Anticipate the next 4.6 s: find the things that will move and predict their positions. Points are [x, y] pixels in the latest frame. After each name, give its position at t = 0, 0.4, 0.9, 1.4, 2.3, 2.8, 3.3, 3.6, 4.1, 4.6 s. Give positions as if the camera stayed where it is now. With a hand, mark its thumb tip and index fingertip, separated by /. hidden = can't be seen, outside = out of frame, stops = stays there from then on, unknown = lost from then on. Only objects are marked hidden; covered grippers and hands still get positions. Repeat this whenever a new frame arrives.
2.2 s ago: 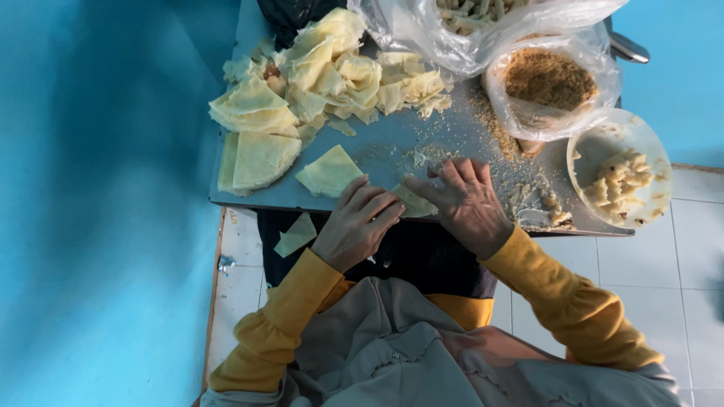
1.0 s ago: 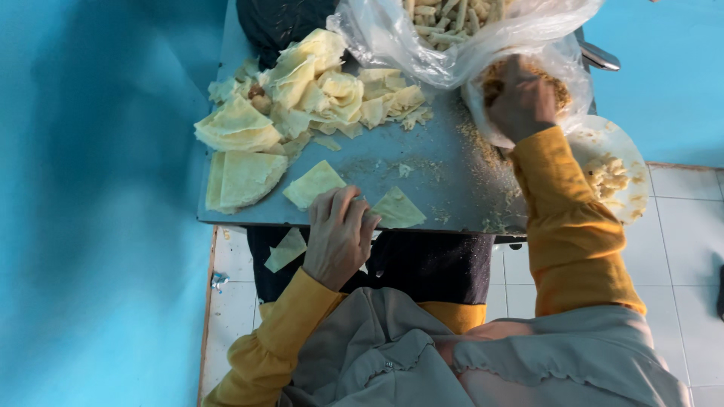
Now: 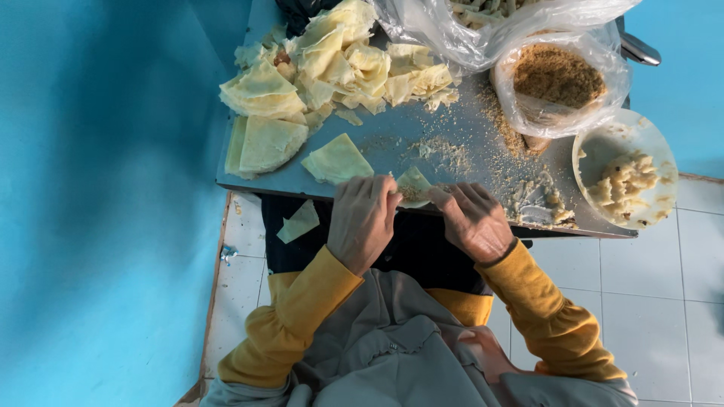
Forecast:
triangular pastry wrapper: [414, 189] [413, 186] [412, 187] [411, 188] [413, 186] [413, 164] hidden hidden hidden hidden
triangular pastry wrapper: hidden hidden hidden hidden hidden hidden hidden [337, 156] [422, 135] [424, 188]
left hand: [399, 197]/[393, 191] [401, 211]/[406, 193] [395, 190]/[403, 177] [400, 187]/[399, 183] [397, 212]/[399, 187] [398, 179]/[380, 135] [329, 197]/[331, 173] [328, 201]/[339, 175] [343, 196]/[347, 178] [399, 216]/[407, 201]
right hand: [450, 204]/[435, 190] [432, 205]/[427, 178] [419, 184]/[423, 149] [422, 187]/[424, 150] [431, 199]/[423, 170] [426, 182]/[426, 137] [395, 140]/[391, 105] [358, 155]/[356, 115] [435, 151]/[449, 108] [449, 186]/[413, 161]

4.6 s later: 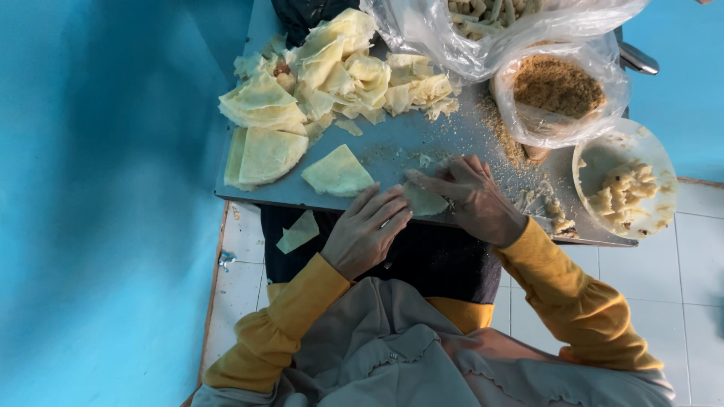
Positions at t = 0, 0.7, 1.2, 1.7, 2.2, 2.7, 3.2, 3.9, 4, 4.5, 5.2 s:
triangular pastry wrapper: [424, 199] [420, 198] [420, 198] [412, 192] [420, 195] [418, 194] [417, 190] [417, 183] [414, 188] [415, 189] hidden
left hand: [400, 227]/[407, 211] [398, 223]/[407, 211] [396, 212]/[388, 199] [399, 208]/[391, 204] [409, 211]/[407, 198] [404, 214]/[411, 203] [406, 211]/[411, 196] [400, 194]/[405, 186] [399, 191]/[405, 182] [410, 213]/[405, 179] [303, 236]/[295, 225]
right hand: [449, 196]/[413, 172] [531, 120]/[508, 115] [522, 67]/[542, 56] [436, 220]/[418, 201] [447, 202]/[443, 184] [423, 220]/[430, 177] [426, 201]/[426, 164] [425, 190]/[430, 152] [423, 190]/[427, 146] [432, 207]/[428, 169] [502, 46]/[499, 32]

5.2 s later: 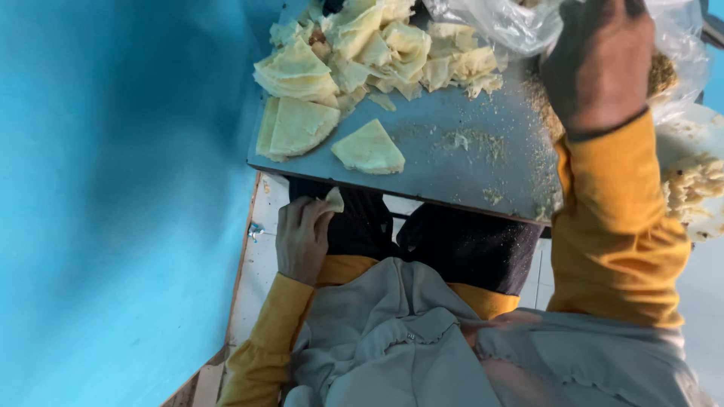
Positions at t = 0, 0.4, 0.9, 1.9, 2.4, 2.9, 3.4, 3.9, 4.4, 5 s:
triangular pastry wrapper: [333, 202] [413, 207] [456, 215] [474, 186] [474, 186] [464, 193] [467, 189] [471, 191] [471, 191] [465, 188]
left hand: [331, 211]/[323, 200] [405, 215]/[410, 209] [452, 205]/[455, 195] [442, 209]/[441, 192] [449, 211]/[447, 189] [432, 206]/[440, 198] [437, 205]/[438, 198] [439, 206]/[442, 195] [442, 204]/[442, 195] [436, 201]/[440, 195]
right hand: [562, 13]/outside [426, 221]/[453, 164] [474, 210]/[481, 157] [615, 254]/[602, 210] [584, 231]/[562, 208] [488, 200]/[461, 168] [503, 195]/[480, 165] [566, 61]/[586, 46] [486, 168]/[492, 159] [494, 220]/[484, 202]

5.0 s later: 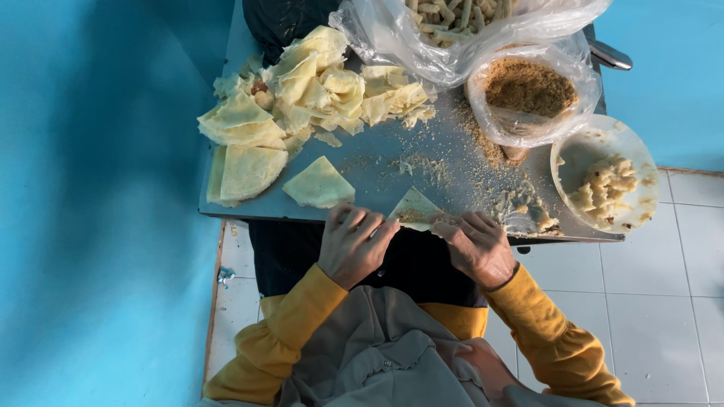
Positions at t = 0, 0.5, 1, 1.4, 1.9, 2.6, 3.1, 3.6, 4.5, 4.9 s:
triangular pastry wrapper: [416, 211] [415, 209] [413, 203] [416, 202] [417, 202] [416, 198] [412, 188] [457, 105] hidden hidden
triangular pastry wrapper: hidden hidden hidden hidden hidden hidden hidden hidden [324, 176] [376, 152]
left hand: [391, 227]/[394, 221] [403, 238]/[412, 225] [407, 217]/[410, 210] [409, 221]/[409, 213] [408, 219]/[408, 210] [406, 224]/[404, 209] [417, 208]/[391, 184] [328, 223]/[322, 205] [327, 223]/[329, 193] [329, 216]/[329, 192]
right hand: [450, 238]/[437, 222] [439, 227]/[436, 208] [423, 214]/[423, 178] [428, 212]/[426, 181] [431, 220]/[430, 196] [429, 214]/[428, 185] [428, 206]/[423, 164] [440, 100]/[468, 62] [351, 176]/[343, 138] [401, 133]/[401, 103]

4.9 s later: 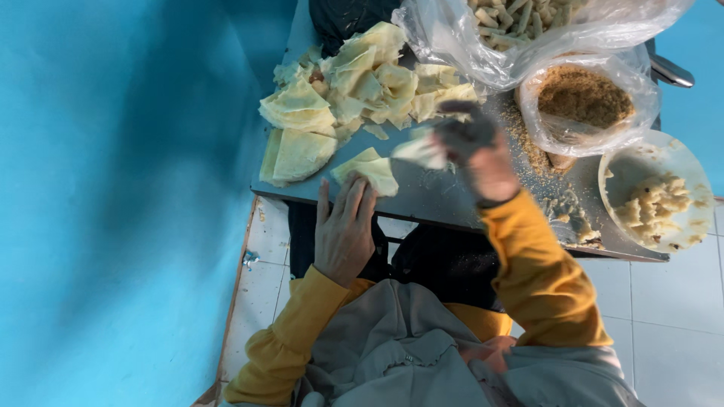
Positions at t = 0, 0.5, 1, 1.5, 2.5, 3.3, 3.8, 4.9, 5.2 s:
triangular pastry wrapper: [420, 150] [445, 210] [445, 215] [448, 211] [449, 212] [442, 206] [443, 208] [444, 201] [446, 202]
left hand: [368, 209]/[371, 185] [420, 229]/[424, 206] [425, 232]/[431, 218] [425, 226]/[433, 216] [427, 228]/[433, 219] [430, 225]/[428, 215] [427, 221]/[426, 216] [433, 220]/[439, 207] [430, 211]/[437, 203]
right hand: [447, 134]/[450, 105] [493, 237]/[483, 219] [586, 278]/[576, 237] [495, 218]/[464, 200] [557, 91]/[558, 77] [448, 221]/[442, 208] [475, 234]/[465, 223] [455, 210]/[467, 174] [453, 209]/[455, 173]

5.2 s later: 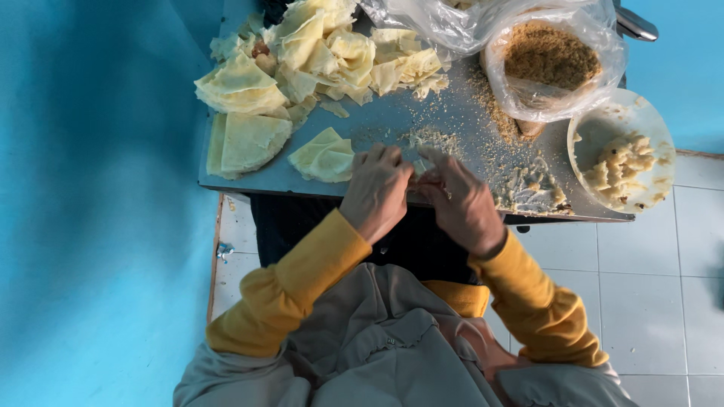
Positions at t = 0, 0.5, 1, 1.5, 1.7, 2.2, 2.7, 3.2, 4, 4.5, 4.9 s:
triangular pastry wrapper: [416, 177] [416, 170] [420, 166] [414, 173] [420, 158] outside hidden hidden hidden hidden hidden
triangular pastry wrapper: [330, 158] [330, 158] [330, 158] [330, 158] [330, 158] [350, 160] [370, 148] [425, 153] [428, 162] [427, 173] [424, 180]
left hand: [401, 188]/[407, 179] [402, 185]/[409, 174] [404, 182]/[403, 173] [408, 197]/[406, 163] [411, 167]/[399, 126] [346, 154]/[344, 152] [367, 134]/[367, 134] [412, 156]/[416, 153] [420, 152]/[423, 149] [401, 189]/[410, 185] [392, 199]/[406, 186]
right hand: [423, 185]/[422, 147] [426, 178]/[426, 142] [430, 174]/[429, 142] [429, 196]/[427, 158] [450, 172]/[434, 120] [504, 17]/outside [392, 137]/[404, 77] [442, 146]/[448, 100] [442, 157]/[445, 104] [506, 185]/[496, 166] [560, 240]/[548, 201]

